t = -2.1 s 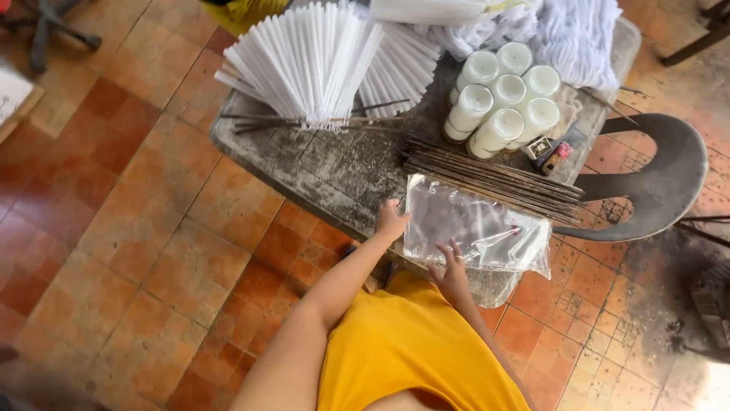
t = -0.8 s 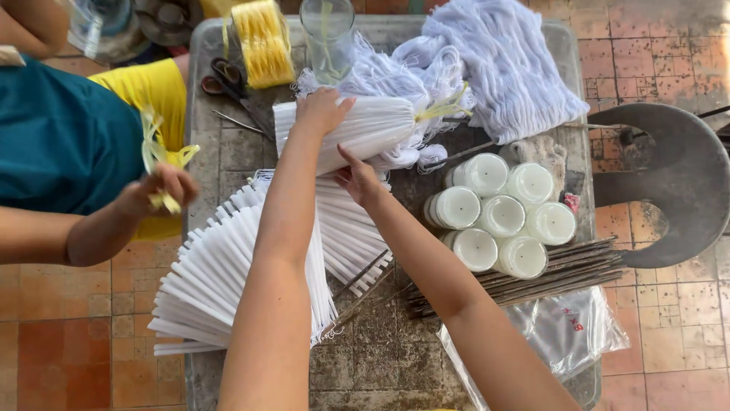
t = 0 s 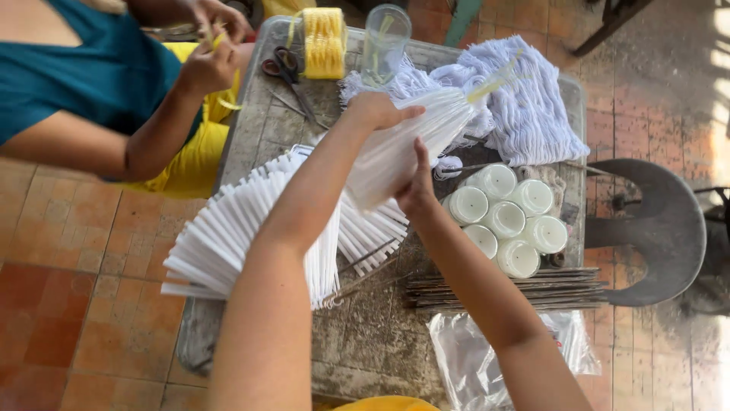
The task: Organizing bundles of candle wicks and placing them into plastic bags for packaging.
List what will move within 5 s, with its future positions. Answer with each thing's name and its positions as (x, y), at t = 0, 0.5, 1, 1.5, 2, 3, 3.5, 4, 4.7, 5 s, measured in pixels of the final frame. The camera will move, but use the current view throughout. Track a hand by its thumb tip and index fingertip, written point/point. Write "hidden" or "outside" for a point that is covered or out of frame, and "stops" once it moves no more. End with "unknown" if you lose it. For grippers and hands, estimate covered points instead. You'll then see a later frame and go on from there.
bagged bundle of white candles with yellow tie: (405, 146) (327, 404) outside outside outside outside outside outside outside outside
left hand: (424, 110)/(384, 108) outside outside outside outside outside outside outside outside outside
right hand: (415, 116)/(410, 145) outside/(321, 395) outside outside outside outside outside outside outside outside

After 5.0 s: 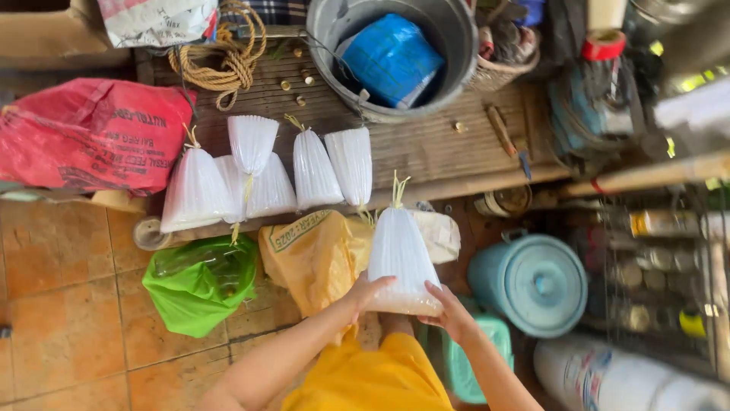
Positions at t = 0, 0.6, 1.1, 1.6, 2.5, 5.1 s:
bagged bundle of white candles with yellow tie: (400, 263) (398, 157) (393, 152) (390, 171) hidden hidden
left hand: (394, 276)/(375, 273) (400, 182)/(377, 178) (409, 198)/(389, 193) (298, 330)/(289, 323) outside outside
right hand: (427, 283)/(422, 285) (418, 174)/(423, 175) (400, 183)/(407, 174) (398, 298)/(393, 284) (213, 325)/(211, 322) unknown

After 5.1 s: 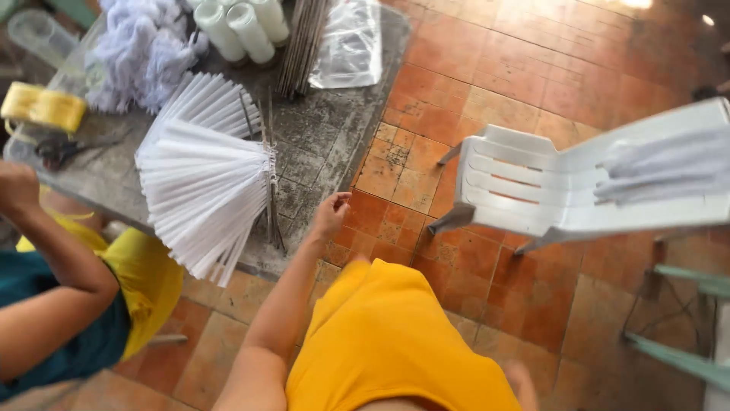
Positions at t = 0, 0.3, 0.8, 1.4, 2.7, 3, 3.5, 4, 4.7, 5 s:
clear plastic bag: hidden hidden hidden (351, 15) (350, 15) (345, 15) (292, 57) (298, 61) (313, 80) (296, 48)
left hand: (346, 209)/(351, 200) (326, 189)/(329, 186) (346, 110)/(350, 112) (365, 54)/(358, 47) (343, 54)/(344, 58) (318, 31)/(317, 40) (222, 42)/(214, 42) (240, 53)/(243, 53) (260, 52)/(260, 52) (257, 35)/(253, 52)

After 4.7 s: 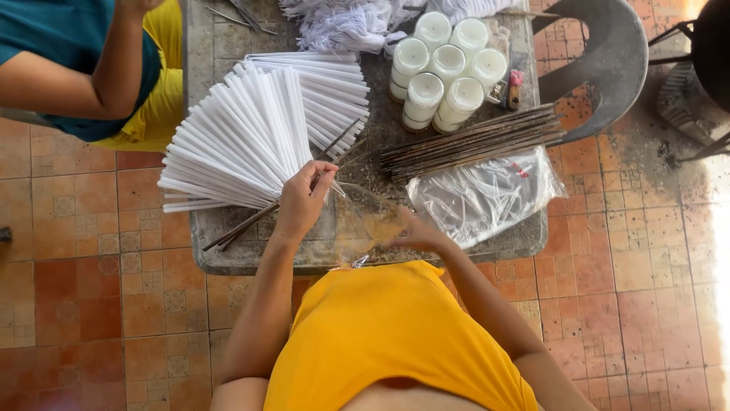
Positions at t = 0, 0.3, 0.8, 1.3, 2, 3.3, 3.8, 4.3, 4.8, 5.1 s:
clear plastic bag: (363, 223) (360, 212) (364, 211) (357, 213) (342, 218) (289, 248) (360, 218) (364, 217) (397, 227) (371, 218)
left hand: (332, 176)/(337, 173) (341, 171)/(330, 167) (362, 200)/(350, 217) (370, 213)/(356, 213) (313, 204)/(316, 199) (346, 248)/(356, 233) (277, 232)/(314, 204) (310, 212)/(323, 214) (338, 232)/(348, 225) (381, 234)/(386, 227)
right hand: (388, 239)/(400, 208) (385, 177)/(377, 181) (368, 176)/(379, 188) (345, 204)/(362, 204) (387, 229)/(367, 231) (361, 190)/(359, 200) (437, 178)/(425, 188) (450, 202)/(444, 209) (451, 221)/(461, 207) (385, 221)/(382, 212)

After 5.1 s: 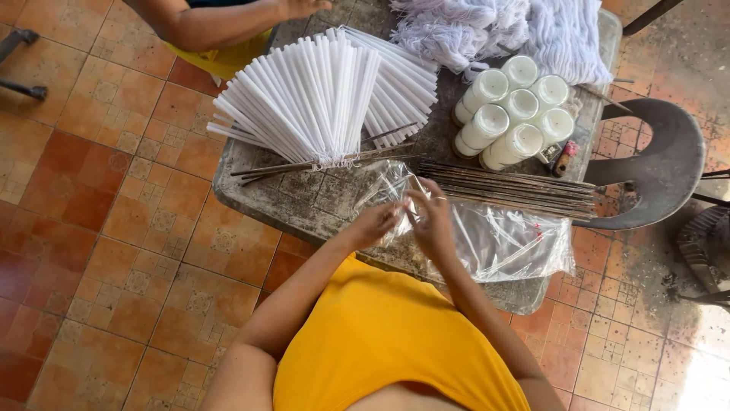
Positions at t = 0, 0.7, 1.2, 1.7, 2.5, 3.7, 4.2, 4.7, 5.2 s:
clear plastic bag: (394, 203) (397, 227) (385, 250) (370, 235) (386, 233) (373, 209) (380, 210) (395, 214) (547, 127)
tied bundle of thin white candles: (401, 86) (401, 86) (401, 86) (401, 86) (401, 86) (401, 86) (393, 85) (409, 52) (405, 151)
fan of white candles on sticks: (302, 100) (302, 100) (302, 100) (301, 105) (294, 109) (293, 133) stops
left hand: (396, 222)/(403, 218) (388, 243)/(385, 248) (338, 205)/(345, 204) (366, 162)/(372, 138) (358, 159)/(349, 154) (356, 93)/(355, 84) (344, 20)/(349, 21) outside (489, 80)/(508, 78)
right hand: (406, 211)/(407, 201) (430, 218)/(410, 204) (405, 235)/(395, 223) (390, 232)/(379, 213) (388, 232)/(376, 215) (394, 203)/(396, 182) (401, 213)/(401, 195) (416, 205)/(413, 190) (476, 119)/(484, 122)

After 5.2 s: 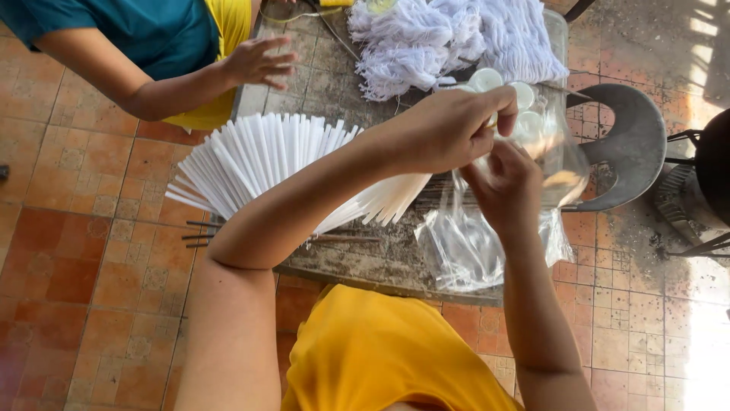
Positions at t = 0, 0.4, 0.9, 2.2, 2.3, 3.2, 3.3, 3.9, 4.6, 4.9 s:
clear plastic bag: (538, 160) (475, 189) (472, 335) (389, 286) (386, 284) (500, 251) (505, 250) (512, 250) (576, 271) (478, 256)
tied bundle of thin white candles: (401, 192) (422, 239) (401, 224) (365, 306) (360, 301) (484, 249) (486, 247) (483, 245) (530, 274) (462, 247)
left hand: (483, 136)/(501, 134) (383, 255)/(429, 283) (353, 211)/(424, 190) (390, 272)/(405, 287) (387, 266)/(401, 284) (459, 253)/(467, 226) (474, 256)/(486, 225) (494, 272)/(507, 232) (520, 322)/(567, 290) (431, 294)/(448, 275)
right hand: (470, 161)/(477, 160) (427, 223)/(421, 223) (453, 395)/(450, 391) (393, 264)/(372, 251) (391, 277)/(367, 258) (500, 241)/(496, 214) (523, 244)/(516, 214) (537, 243)/(547, 209) (642, 252)/(678, 247) (487, 238)/(481, 214)

